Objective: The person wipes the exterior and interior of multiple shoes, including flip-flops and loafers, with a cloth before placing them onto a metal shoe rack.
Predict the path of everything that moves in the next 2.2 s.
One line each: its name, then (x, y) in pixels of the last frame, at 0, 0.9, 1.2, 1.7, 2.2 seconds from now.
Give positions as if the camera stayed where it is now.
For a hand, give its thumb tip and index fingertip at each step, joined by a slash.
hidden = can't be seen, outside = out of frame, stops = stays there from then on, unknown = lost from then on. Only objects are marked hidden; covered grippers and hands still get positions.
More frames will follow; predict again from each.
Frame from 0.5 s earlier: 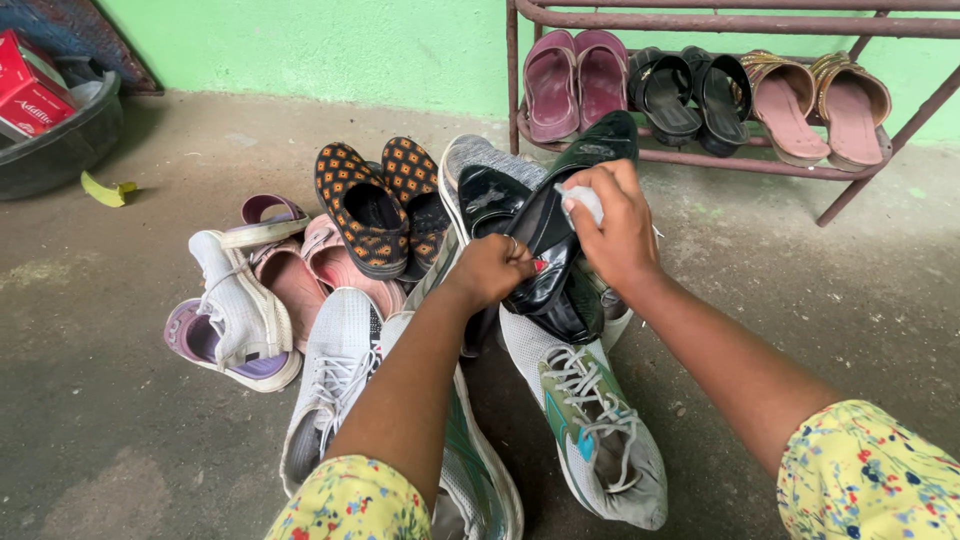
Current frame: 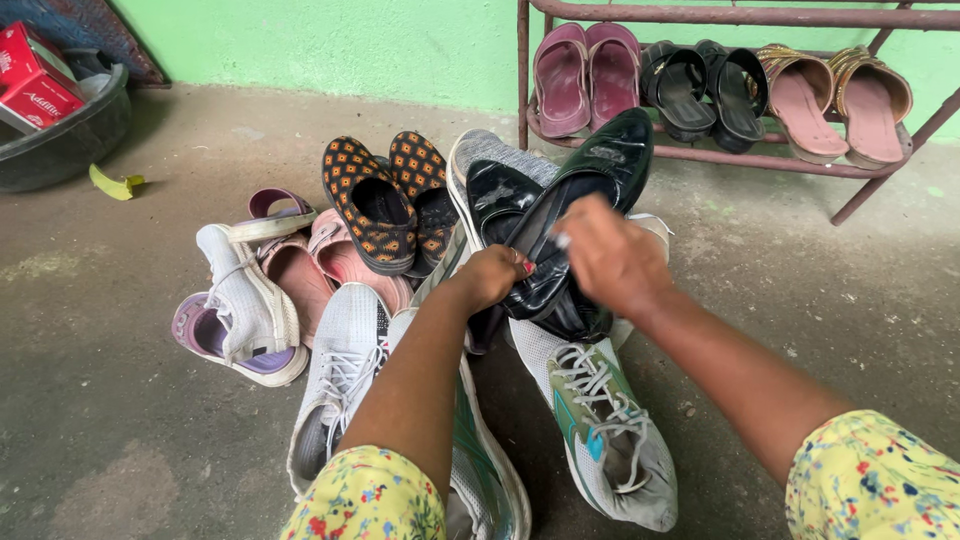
small white cloth: (561, 237) (538, 278) (557, 259) (546, 273) (551, 271)
right hand: (570, 243)/(559, 234) (549, 287)/(538, 278) (566, 256)/(558, 252) (562, 261)/(558, 253) (561, 281)/(556, 276)

